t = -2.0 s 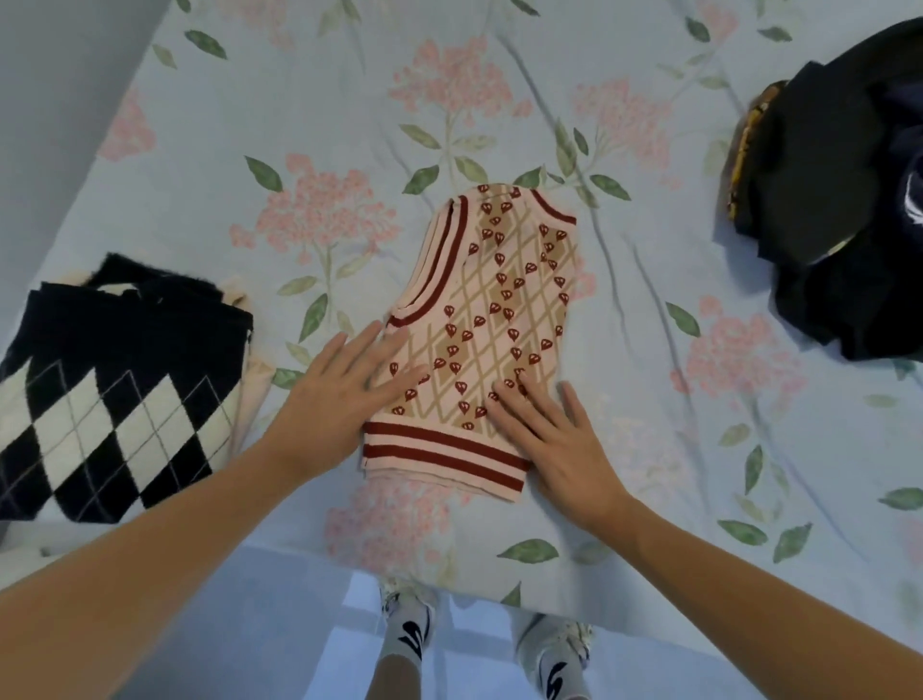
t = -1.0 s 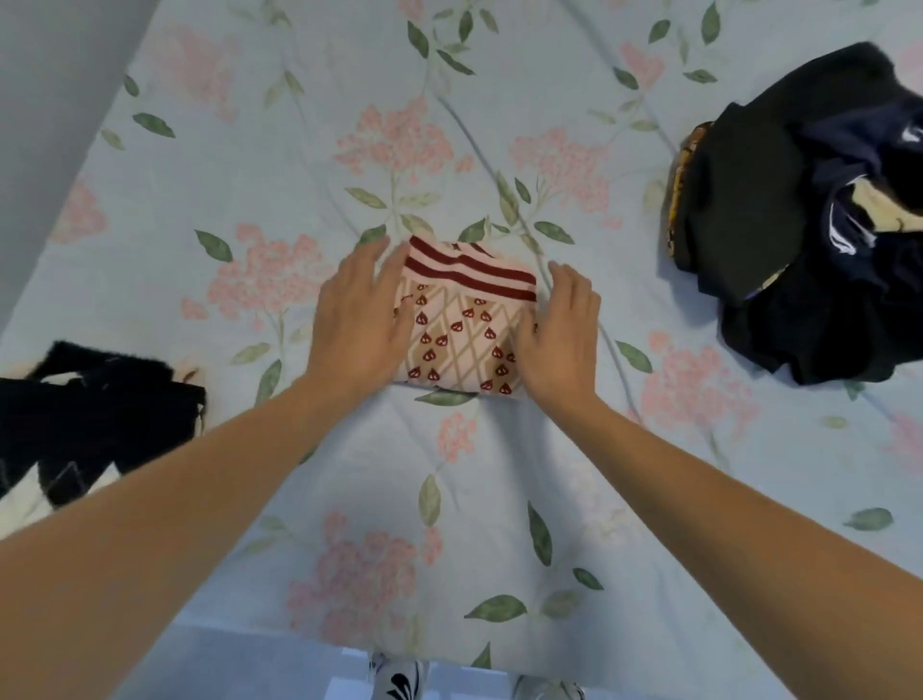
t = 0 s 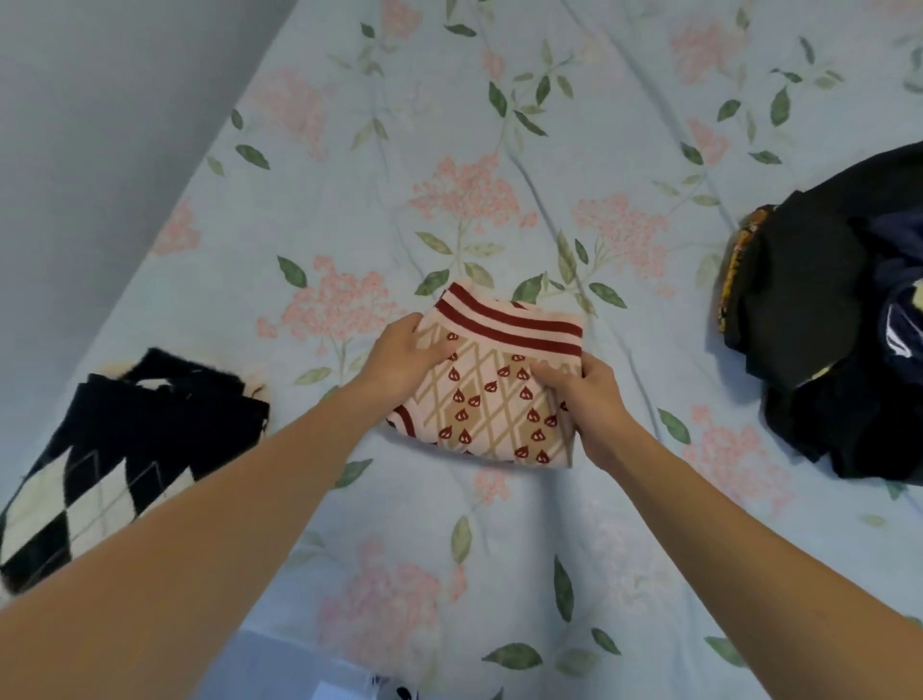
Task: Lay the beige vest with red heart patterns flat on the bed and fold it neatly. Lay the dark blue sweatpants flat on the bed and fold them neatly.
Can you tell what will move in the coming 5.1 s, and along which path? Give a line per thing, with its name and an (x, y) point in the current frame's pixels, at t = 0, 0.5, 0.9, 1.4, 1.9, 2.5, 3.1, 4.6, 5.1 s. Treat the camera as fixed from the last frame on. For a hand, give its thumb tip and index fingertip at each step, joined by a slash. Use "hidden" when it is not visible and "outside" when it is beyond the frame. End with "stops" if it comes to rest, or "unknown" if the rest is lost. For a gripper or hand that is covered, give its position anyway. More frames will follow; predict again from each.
beige vest with red heart pattern: (490, 387) outside outside (33, 495) (167, 508) hidden hidden hidden hidden
dark blue sweatpants with white stripes: (898, 296) (898, 296) (898, 296) (898, 296) (898, 296) (898, 296) (913, 277) (792, 384) (756, 401)
left hand: (462, 338)/(450, 335) (44, 378)/(69, 379) outside (122, 501)/(103, 443) (498, 399)/(490, 330) (921, 367)/outside outside (858, 478)/(817, 423) (795, 502)/(809, 521)
right hand: (532, 367)/(536, 355) (242, 441)/(267, 403) (163, 507)/(192, 426) (129, 522)/(137, 453) (556, 431)/(589, 365) outside outside (746, 556)/(817, 601) outside/(921, 438)

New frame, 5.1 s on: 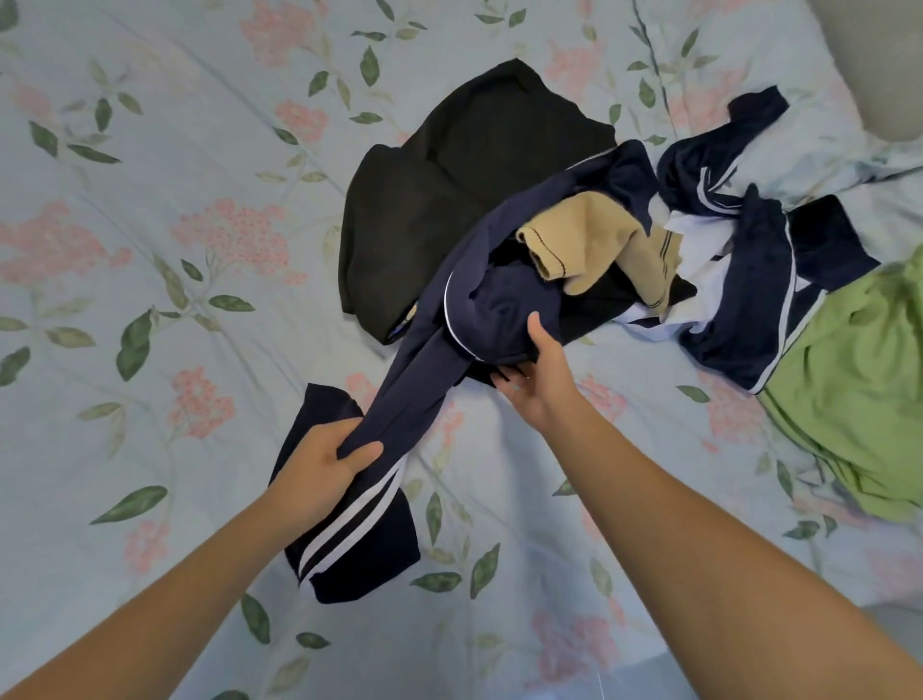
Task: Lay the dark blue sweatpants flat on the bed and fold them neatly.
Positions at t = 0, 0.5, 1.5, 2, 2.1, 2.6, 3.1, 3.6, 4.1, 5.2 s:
dark blue sweatpants with white stripes: (447, 339) (432, 359) hidden hidden hidden hidden hidden hidden hidden hidden
left hand: (377, 444)/(389, 455) (407, 472)/(389, 369) unknown
right hand: (522, 315)/(517, 328) (446, 375)/(469, 344) unknown

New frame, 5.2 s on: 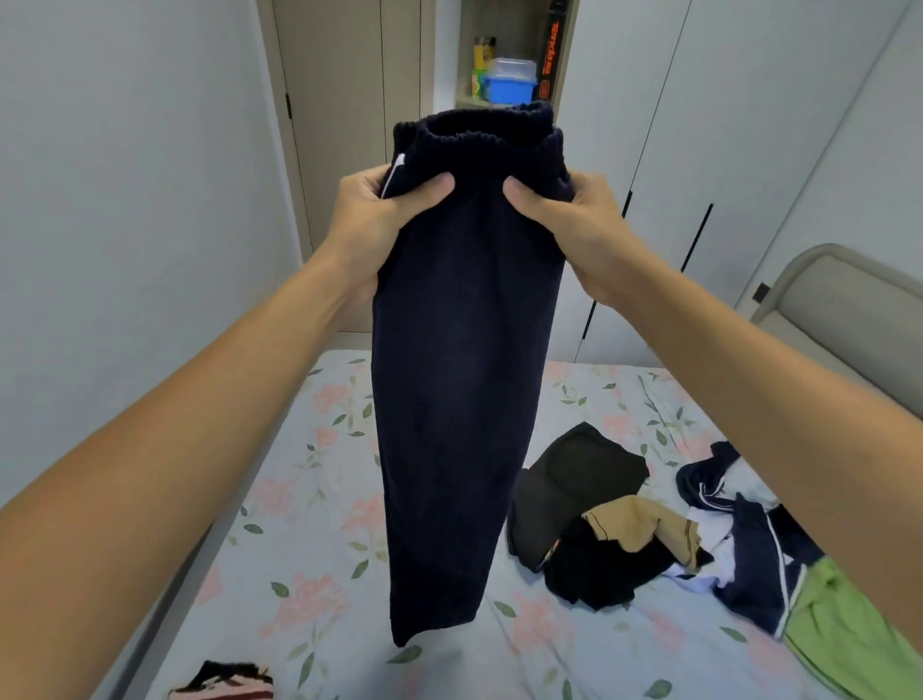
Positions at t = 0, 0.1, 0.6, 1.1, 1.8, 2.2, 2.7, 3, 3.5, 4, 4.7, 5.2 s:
dark blue sweatpants with white stripes: (459, 368) (451, 371) (454, 439) (552, 624) (435, 512) (434, 593) (440, 623) (444, 637) (454, 651) (458, 653) (455, 628) (443, 588)
left hand: (450, 191)/(445, 189) (443, 204)/(439, 204) (457, 266)/(448, 255) (533, 344)/(513, 341) (421, 406)/(418, 408) (414, 577)/(397, 566) outside outside outside outside outside (421, 640)/(427, 636)
right hand: (505, 188)/(503, 194) (500, 201)/(498, 207) (522, 266)/(517, 269) (615, 333)/(594, 331) (447, 405)/(451, 410) (436, 567)/(442, 542) outside/(499, 687) outside outside outside outside (483, 617)/(480, 625)

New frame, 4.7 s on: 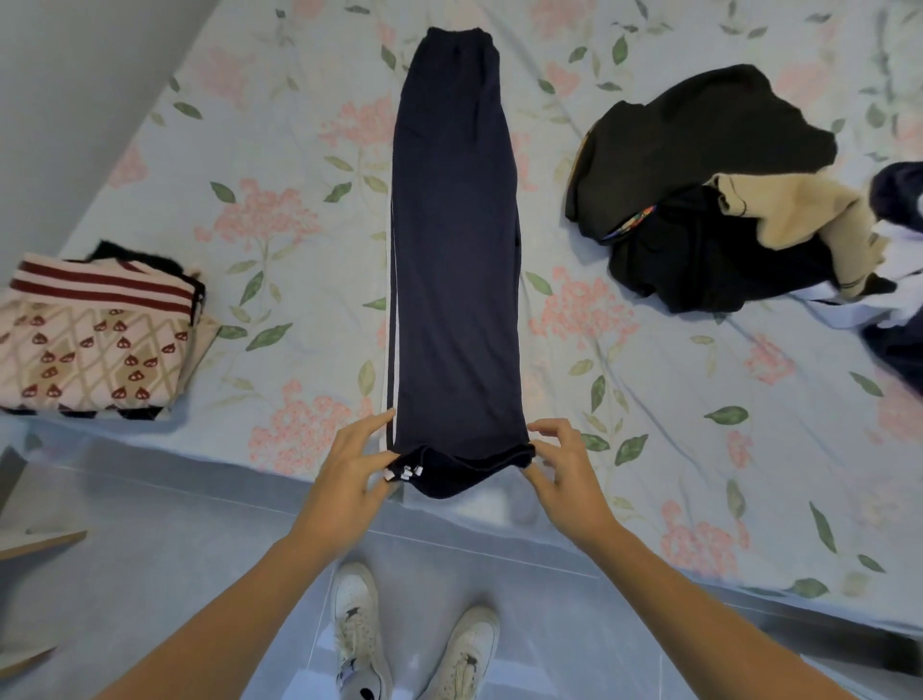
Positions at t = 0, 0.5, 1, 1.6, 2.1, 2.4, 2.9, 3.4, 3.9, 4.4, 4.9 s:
dark blue sweatpants with white stripes: (456, 267) (446, 208) (450, 194) (453, 160) (457, 145) (452, 123) (452, 165) (454, 250) (456, 223) (451, 185) (449, 181)
left hand: (400, 476)/(417, 450) (402, 275)/(411, 272) (411, 243)/(412, 235) (424, 99)/(422, 106) (418, 77)/(400, 77) (419, 168)/(401, 168) (413, 252)/(400, 245) (407, 408)/(402, 335) (391, 317)/(399, 297) (429, 177)/(418, 171) (395, 174)/(384, 179)
right hand: (520, 460)/(507, 445) (503, 269)/(497, 279) (499, 233)/(502, 246) (490, 86)/(495, 107) (496, 76)/(517, 77) (486, 165)/(508, 161) (492, 251)/(510, 237) (508, 412)/(513, 336) (517, 313)/(511, 301) (488, 180)/(498, 178) (502, 181)/(537, 167)

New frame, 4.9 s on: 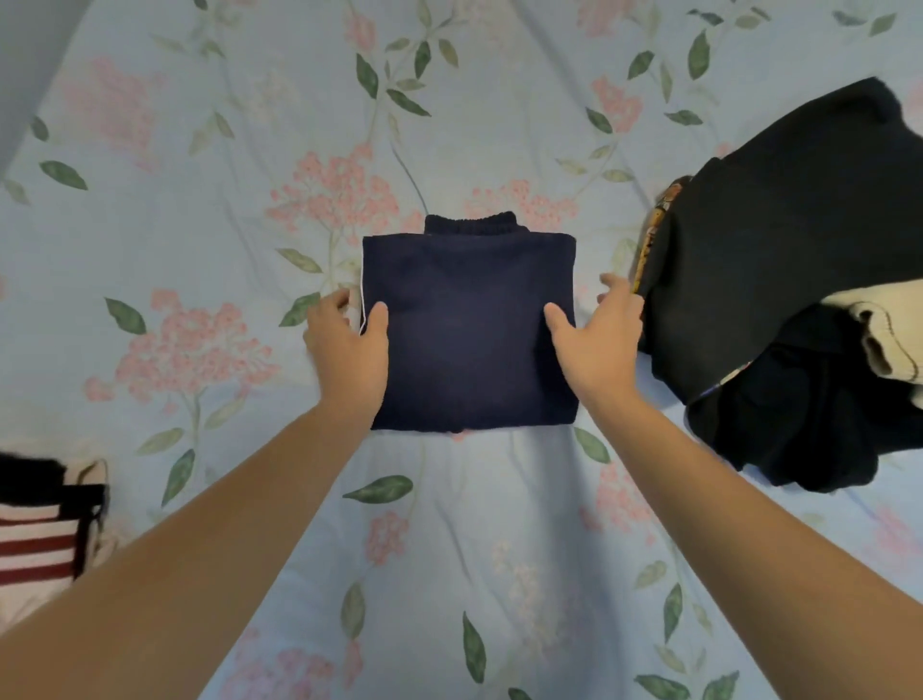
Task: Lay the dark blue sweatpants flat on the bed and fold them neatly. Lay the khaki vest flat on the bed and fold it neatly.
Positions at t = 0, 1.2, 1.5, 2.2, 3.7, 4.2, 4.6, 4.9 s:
dark blue sweatpants with white stripes: (469, 329) outside outside outside (326, 518) stops
khaki V-neck vest: (887, 328) (887, 328) (887, 328) (887, 328) (887, 328) (887, 328) (915, 323) outside
left hand: (384, 306)/(367, 302) outside outside outside (378, 622)/(360, 524) (863, 440)/(868, 352) (896, 340)/(886, 328) outside
right hand: (546, 309)/(595, 281) outside outside outside/(31, 590) (394, 615)/(427, 534) (897, 441)/outside outside outside

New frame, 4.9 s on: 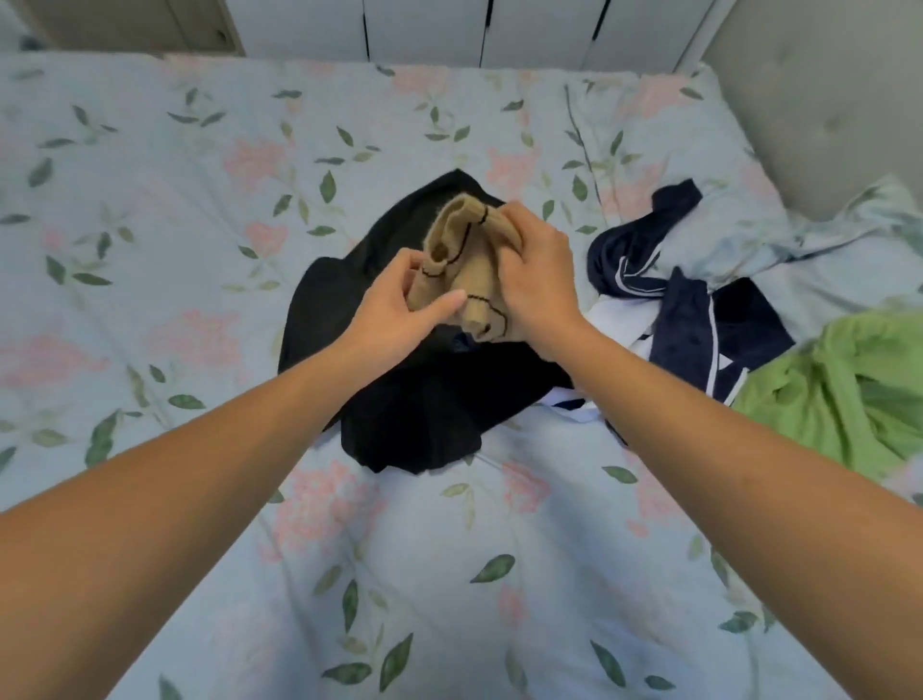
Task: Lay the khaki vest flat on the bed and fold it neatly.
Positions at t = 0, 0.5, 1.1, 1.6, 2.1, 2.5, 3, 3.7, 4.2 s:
khaki V-neck vest: (469, 270) hidden hidden hidden hidden hidden hidden hidden (71, 629)

